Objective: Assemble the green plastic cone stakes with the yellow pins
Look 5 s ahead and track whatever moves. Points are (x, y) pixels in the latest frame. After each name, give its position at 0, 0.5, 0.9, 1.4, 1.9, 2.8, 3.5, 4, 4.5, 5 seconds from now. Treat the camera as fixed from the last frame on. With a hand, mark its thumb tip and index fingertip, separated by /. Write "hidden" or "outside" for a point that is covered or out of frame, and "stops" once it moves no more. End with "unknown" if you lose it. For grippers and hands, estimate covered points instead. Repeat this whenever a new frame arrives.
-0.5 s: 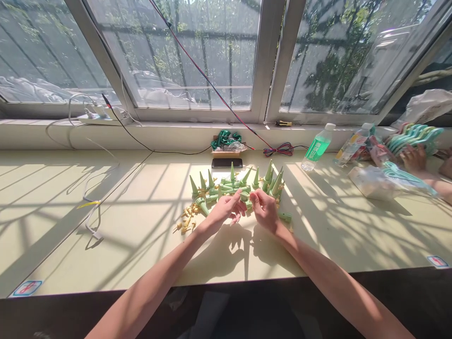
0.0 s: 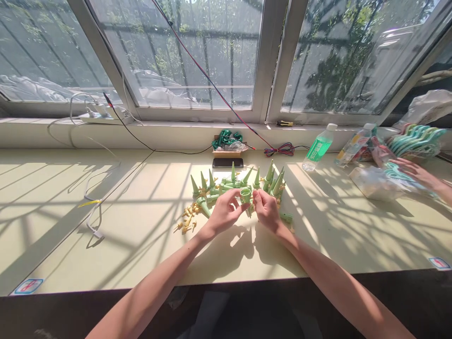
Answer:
left hand: (251, 203)/(246, 198) (245, 192)/(244, 206) (244, 192)/(247, 207) (252, 205)/(253, 198) (246, 203)/(253, 194) (249, 198)/(244, 208) (249, 199)/(245, 206) (245, 193)/(245, 209) (249, 204)/(251, 197) (246, 192)/(244, 210)

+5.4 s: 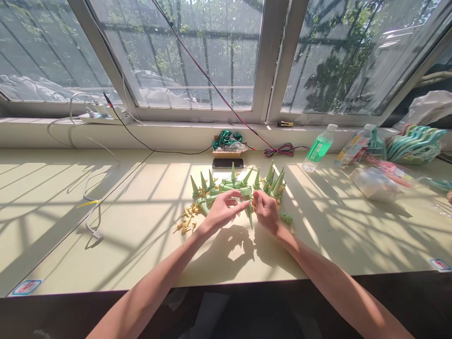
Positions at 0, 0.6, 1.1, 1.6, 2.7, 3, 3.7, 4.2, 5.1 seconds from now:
green plastic cone stake: (249, 207) (248, 193) (245, 197) (249, 193) (245, 197) (248, 196) (245, 193) (249, 194) (246, 197)
left hand: (249, 203)/(245, 199) (241, 190)/(243, 208) (248, 199)/(245, 203) (245, 196)/(243, 196) (248, 205)/(246, 195) (242, 190)/(242, 208) (250, 206)/(249, 200) (246, 194)/(244, 203) (247, 203)/(247, 195)

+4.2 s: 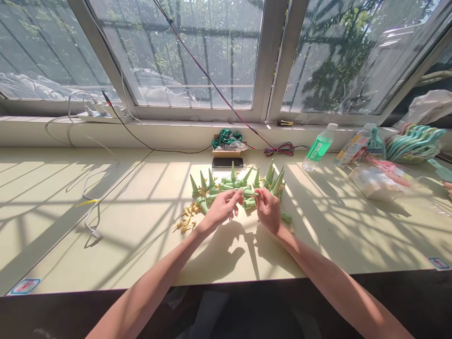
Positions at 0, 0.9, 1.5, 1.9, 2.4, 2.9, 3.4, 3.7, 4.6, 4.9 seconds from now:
green plastic cone stake: (249, 193) (246, 196) (245, 198) (245, 191) (247, 193) (247, 195) (248, 204) (245, 197) (245, 198) (246, 191)
left hand: (245, 193)/(243, 202) (247, 202)/(246, 194) (244, 190)/(246, 207) (250, 204)/(248, 199) (246, 205)/(251, 195) (245, 200)/(247, 193) (249, 198)/(244, 211) (250, 204)/(246, 200) (243, 191)/(246, 211) (250, 205)/(248, 201)

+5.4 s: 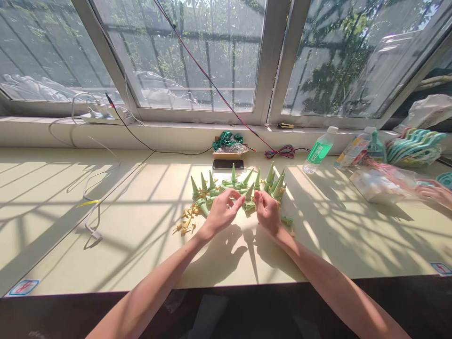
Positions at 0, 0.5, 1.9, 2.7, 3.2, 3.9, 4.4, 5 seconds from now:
green plastic cone stake: (249, 193) (248, 203) (245, 195) (249, 195) (247, 202) (250, 194) (246, 199) (249, 196)
left hand: (246, 198)/(243, 201) (248, 198)/(245, 214) (250, 204)/(249, 203) (247, 202)/(246, 197) (248, 198)/(244, 216) (248, 199)/(244, 206) (244, 193)/(248, 217) (251, 211)/(252, 200)

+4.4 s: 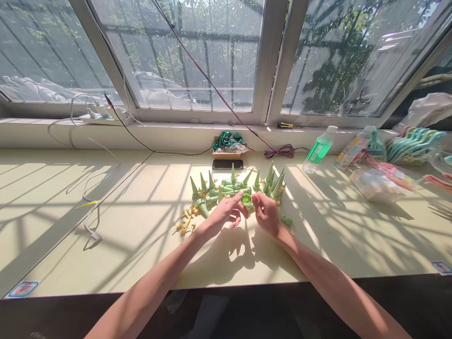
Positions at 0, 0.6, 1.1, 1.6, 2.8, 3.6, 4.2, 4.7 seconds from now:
green plastic cone stake: (246, 199) (248, 196) (248, 197) (244, 191) (249, 209) (242, 197) (245, 193) (248, 192)
left hand: (243, 193)/(247, 217) (251, 211)/(252, 200) (247, 208)/(250, 200) (248, 204)/(246, 197) (249, 204)/(245, 207) (241, 190)/(243, 212) (249, 204)/(248, 200) (244, 196)/(244, 194)

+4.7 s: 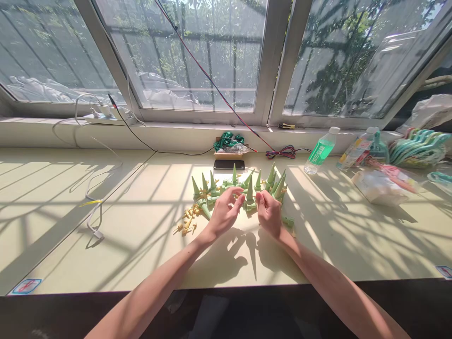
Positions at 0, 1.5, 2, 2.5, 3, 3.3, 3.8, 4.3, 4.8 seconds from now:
green plastic cone stake: (249, 192) (249, 193) (244, 201) (247, 195) (246, 195) (246, 202) (246, 197) (248, 194) (247, 203)
left hand: (246, 197)/(246, 194) (248, 199)/(245, 198) (244, 193)/(246, 212) (249, 207)/(250, 200) (243, 192)/(243, 209) (249, 196)/(246, 214) (249, 205)/(246, 198) (245, 193)/(245, 204) (248, 198)/(249, 207)
right hand: (258, 194)/(261, 207) (257, 195)/(257, 206) (252, 199)/(252, 209) (256, 196)/(262, 210) (255, 196)/(255, 207) (253, 198)/(253, 209) (254, 196)/(257, 209) (256, 195)/(255, 206) (254, 197)/(257, 210)

